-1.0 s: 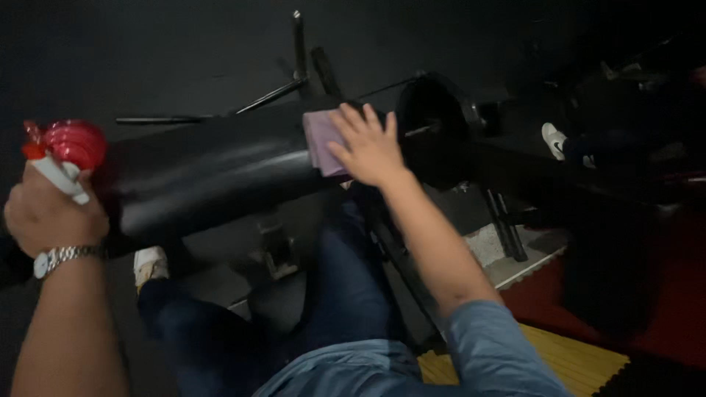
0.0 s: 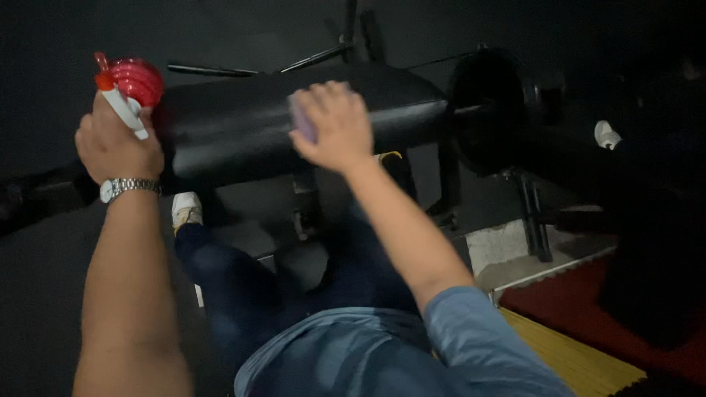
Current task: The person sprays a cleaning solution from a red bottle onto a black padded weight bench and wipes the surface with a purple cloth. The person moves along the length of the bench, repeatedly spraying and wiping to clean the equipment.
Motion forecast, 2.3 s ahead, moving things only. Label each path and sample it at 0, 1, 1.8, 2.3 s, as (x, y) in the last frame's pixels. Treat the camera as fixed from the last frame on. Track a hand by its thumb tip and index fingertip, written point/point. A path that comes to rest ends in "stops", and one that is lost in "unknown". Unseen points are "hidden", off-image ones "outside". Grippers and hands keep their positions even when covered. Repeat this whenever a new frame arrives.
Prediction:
red spray bottle: (129, 92) (198, 95) (205, 97) (209, 93)
purple cloth: (314, 114) (305, 124) (287, 143) (358, 125)
left hand: (144, 113)/(111, 97) (233, 135)/(234, 99) (235, 135)/(225, 100) (246, 134)/(230, 97)
right hand: (294, 135)/(299, 93) (300, 140)/(291, 109) (281, 161)/(270, 127) (354, 135)/(358, 128)

